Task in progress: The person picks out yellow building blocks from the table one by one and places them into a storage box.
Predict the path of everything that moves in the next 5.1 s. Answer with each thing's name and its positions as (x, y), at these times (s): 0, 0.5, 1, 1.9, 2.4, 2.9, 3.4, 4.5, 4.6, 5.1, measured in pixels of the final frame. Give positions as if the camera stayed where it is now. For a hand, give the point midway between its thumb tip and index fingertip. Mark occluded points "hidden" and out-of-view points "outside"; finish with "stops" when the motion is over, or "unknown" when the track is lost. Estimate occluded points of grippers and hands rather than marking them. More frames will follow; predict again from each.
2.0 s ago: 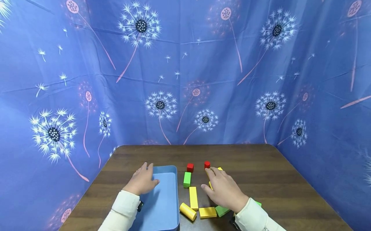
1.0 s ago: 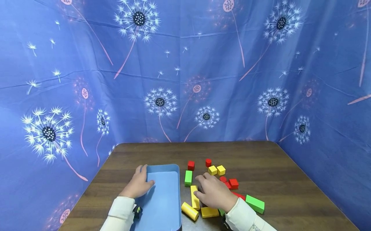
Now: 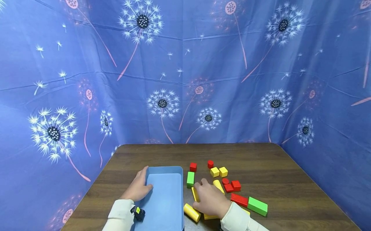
long yellow rectangular block: (195, 196) (196, 195) (195, 188) (175, 186) (170, 192) (164, 194) (164, 198) (164, 202) (164, 201) (169, 204)
right hand: (199, 201) (200, 198) (198, 190) (177, 188) (173, 195) (169, 199) (170, 203) (170, 208) (170, 208) (175, 191)

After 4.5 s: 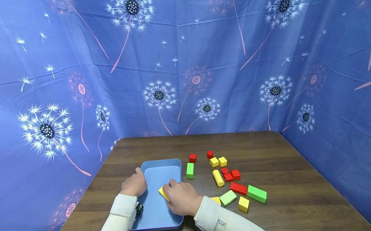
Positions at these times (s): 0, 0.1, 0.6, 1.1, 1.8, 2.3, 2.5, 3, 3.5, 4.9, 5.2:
small yellow cube: (214, 162) (214, 162) (214, 162) (214, 162) hidden hidden hidden hidden (201, 166) (173, 184) (172, 186)
right hand: (170, 200) (170, 200) (174, 183) (192, 167) (205, 165) (209, 168) (210, 168) (213, 167) (206, 166) (176, 185) (175, 187)

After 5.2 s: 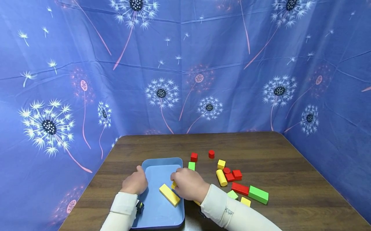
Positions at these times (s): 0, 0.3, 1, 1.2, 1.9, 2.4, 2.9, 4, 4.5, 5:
yellow cylinder block: (197, 203) hidden hidden hidden hidden hidden hidden hidden hidden (191, 192)
right hand: (176, 186) (176, 185) (176, 188) (176, 188) (178, 189) (183, 190) (190, 193) (194, 200) (195, 200) (197, 197)

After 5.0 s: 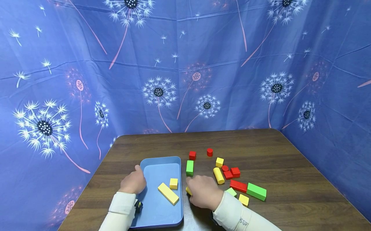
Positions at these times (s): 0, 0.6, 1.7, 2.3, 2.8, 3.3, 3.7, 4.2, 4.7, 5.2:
yellow cylinder block: (188, 191) (188, 185) (169, 196) (163, 203) (164, 206) (164, 206) (165, 206) (168, 207) stops
right hand: (195, 195) (192, 190) (172, 199) (165, 207) (166, 210) (168, 210) (167, 211) (170, 215) (178, 213) (187, 210)

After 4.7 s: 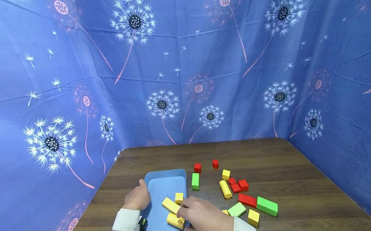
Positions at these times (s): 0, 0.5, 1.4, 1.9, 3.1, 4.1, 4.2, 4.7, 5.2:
flat yellow rectangular block: (225, 212) (225, 212) (225, 212) (225, 212) (215, 218) (209, 209) (207, 208) (197, 204) (191, 203)
right hand: (184, 228) (194, 225) (212, 210) (215, 214) (223, 221) (215, 210) (213, 209) (203, 207) (196, 205)

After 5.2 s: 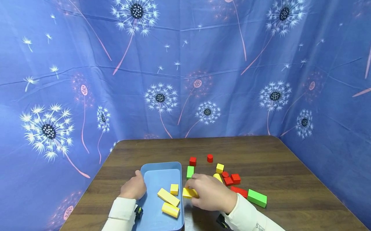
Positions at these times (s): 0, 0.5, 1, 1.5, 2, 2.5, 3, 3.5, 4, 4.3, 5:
flat yellow rectangular block: (190, 193) (187, 193) (181, 198) (176, 201) (172, 206) (172, 206) (171, 207) (172, 210) stops
right hand: (192, 197) (188, 197) (183, 202) (178, 204) (178, 212) (178, 211) (178, 211) (179, 211) (181, 206) (184, 197) (206, 185)

